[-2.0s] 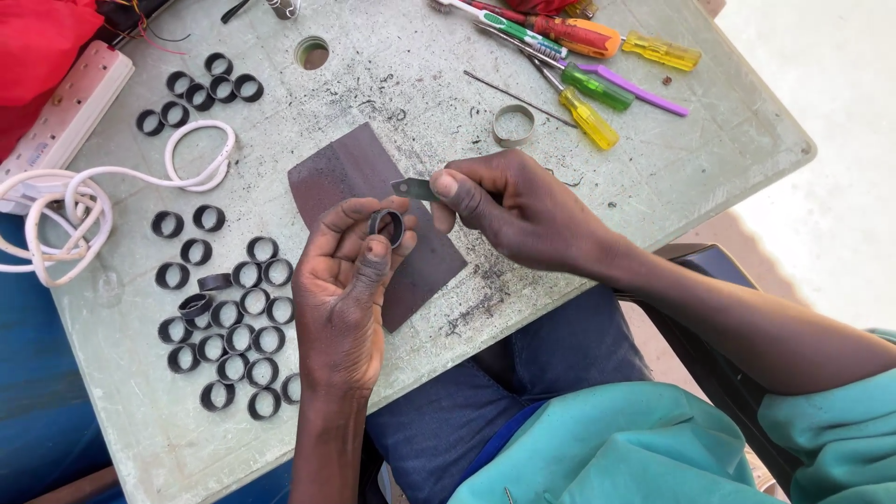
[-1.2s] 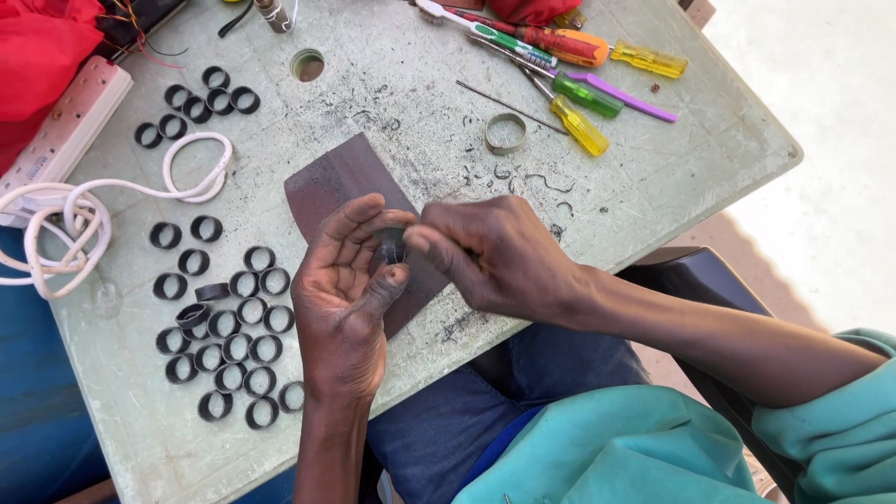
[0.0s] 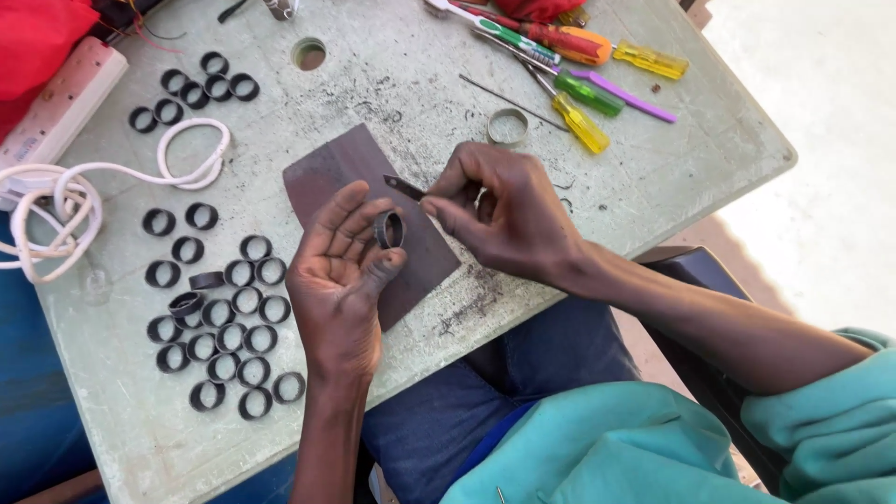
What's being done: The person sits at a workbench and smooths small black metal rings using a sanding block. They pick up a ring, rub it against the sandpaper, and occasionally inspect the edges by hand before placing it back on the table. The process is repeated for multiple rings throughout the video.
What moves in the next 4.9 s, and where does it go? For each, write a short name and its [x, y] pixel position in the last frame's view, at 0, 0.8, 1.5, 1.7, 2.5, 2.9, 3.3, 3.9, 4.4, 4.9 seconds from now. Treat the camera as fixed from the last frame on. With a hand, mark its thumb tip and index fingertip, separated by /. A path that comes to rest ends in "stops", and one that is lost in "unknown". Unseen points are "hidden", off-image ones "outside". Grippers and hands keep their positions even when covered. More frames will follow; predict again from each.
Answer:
small black ring: [389, 230] [370, 222] [378, 232] [377, 222] [389, 233] [372, 235] [364, 234] [386, 236] [346, 230] [195, 170]
flat metal blade: [407, 189] [401, 184] [390, 219] [402, 186] [410, 201] [397, 208] [423, 183] [408, 230] [421, 185] [456, 165]
left hand: [410, 253]/[359, 188] [370, 243]/[366, 202] [375, 245]/[391, 200] [375, 243]/[383, 197] [413, 247]/[363, 198] [394, 251]/[348, 215] [347, 254]/[360, 208] [388, 245]/[392, 211] [359, 246]/[329, 202] [210, 177]/[185, 143]
right hand: [422, 205]/[439, 207] [415, 208]/[423, 207] [400, 243]/[415, 238] [410, 211]/[428, 207] [414, 216]/[418, 213] [404, 228]/[409, 225] [428, 197]/[438, 197] [438, 248]/[432, 244] [444, 183]/[444, 186] [462, 184]/[469, 177]

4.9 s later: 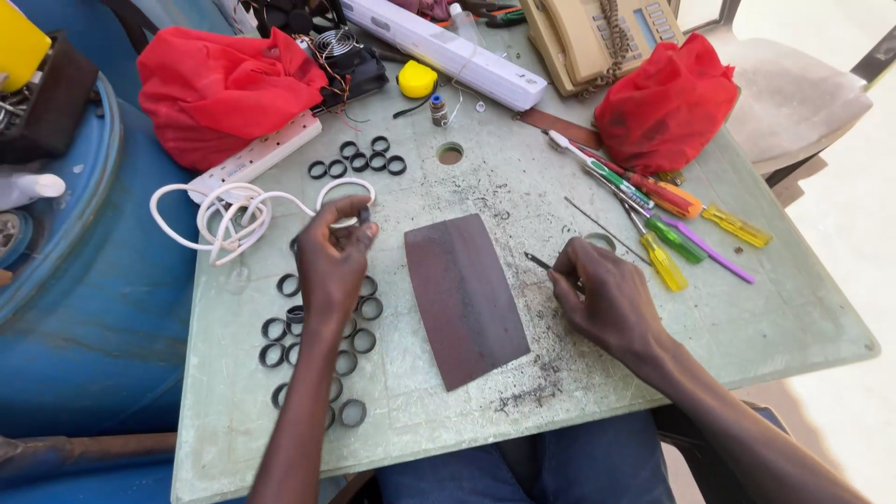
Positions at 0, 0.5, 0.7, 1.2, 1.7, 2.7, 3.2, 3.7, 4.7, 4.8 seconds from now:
small black ring: [363, 216] [368, 130] [365, 140] stops
flat metal blade: [542, 263] [531, 274] [527, 279] [538, 288] stops
small black ring: [367, 287] [367, 287] [367, 287] [367, 287] [369, 279] [501, 333] [493, 337] [456, 241] [464, 288] [443, 233]
left hand: [372, 223]/[365, 196] [370, 137]/[369, 132] [339, 137]/[348, 129] [372, 280]/[364, 271] [381, 290]/[362, 268] [522, 342]/[509, 307] [454, 329]/[447, 301] [450, 333]/[442, 296] [468, 329]/[451, 288] [462, 326]/[449, 288]
right hand: [553, 281]/[560, 277] [541, 287]/[556, 290] [543, 290]/[546, 282] [552, 282]/[557, 272] [558, 270]/[562, 268] [501, 331]/[497, 304] [495, 347]/[491, 343] [458, 244]/[459, 244] [494, 310]/[471, 298] [460, 237]/[457, 241]

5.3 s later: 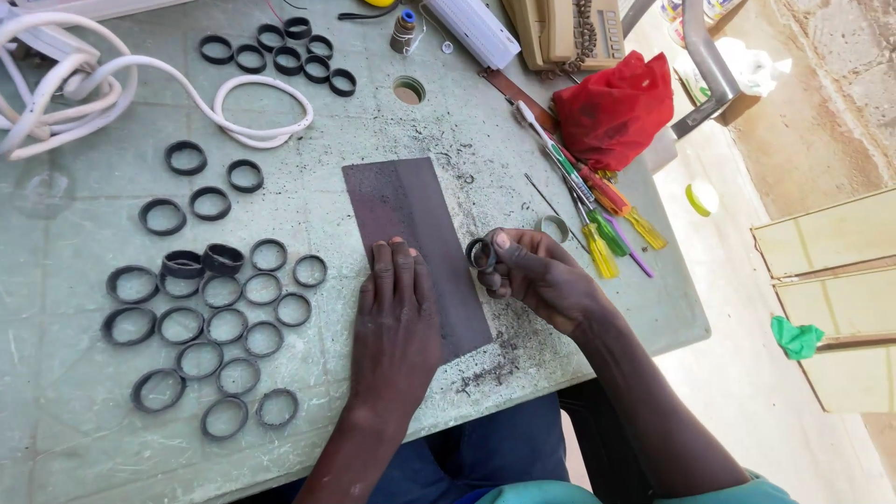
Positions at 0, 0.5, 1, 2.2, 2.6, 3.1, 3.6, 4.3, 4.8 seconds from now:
small black ring: [480, 255] [468, 338] [458, 309] [456, 206] [457, 261] [457, 294] [417, 178] [445, 263] [417, 187]
right hand: [494, 239]/[486, 269] [470, 342]/[470, 350] [450, 314]/[462, 319] [471, 186]/[468, 216] [462, 270]/[455, 272] [453, 307]/[456, 307] [430, 190]/[421, 192] [449, 272]/[447, 285] [424, 190]/[420, 201]

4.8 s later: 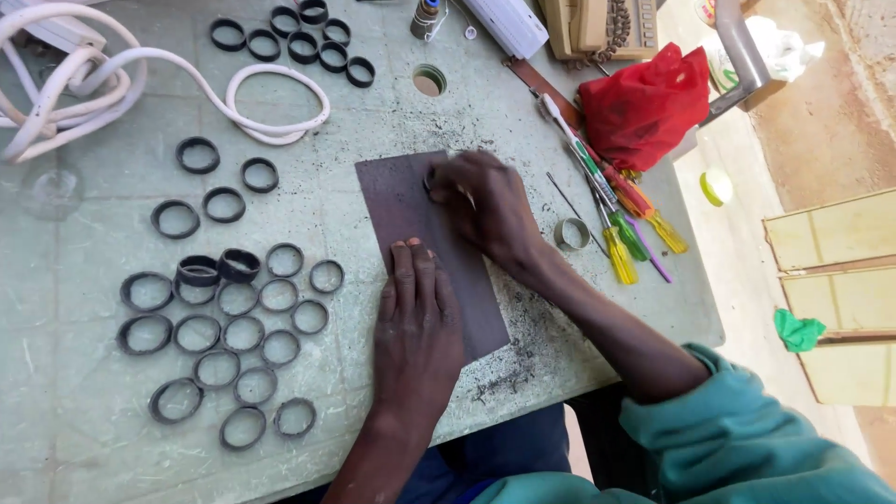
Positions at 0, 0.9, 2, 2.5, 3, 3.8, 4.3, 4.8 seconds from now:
small black ring: [435, 182] [475, 293] [481, 281] [441, 210] [480, 309] [434, 190] [488, 297] [488, 314]
right hand: [442, 186]/[438, 198] [486, 299]/[476, 304] [473, 293]/[469, 287] [435, 211]/[433, 210] [488, 314]/[481, 322] [430, 199]/[434, 202] [509, 276]/[509, 258] [483, 327]/[491, 328]

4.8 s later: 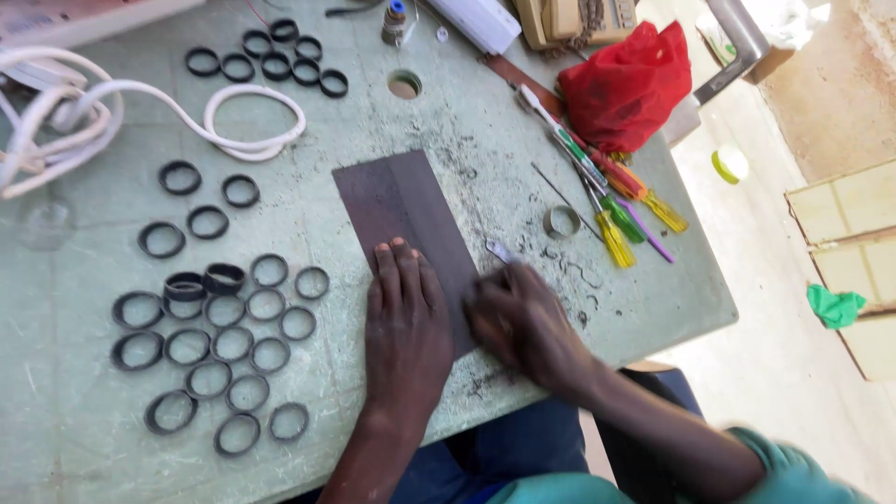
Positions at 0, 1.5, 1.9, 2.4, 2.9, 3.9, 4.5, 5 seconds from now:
small black ring: [473, 304] [430, 222] [471, 289] [476, 313] [481, 314] [432, 175] [492, 248] [457, 272]
right hand: [470, 317]/[479, 318] [437, 244]/[440, 241] [493, 287]/[483, 269] [486, 329]/[474, 328] [512, 326]/[469, 318] [435, 174]/[439, 185] [512, 233]/[473, 237] [462, 279]/[462, 252]

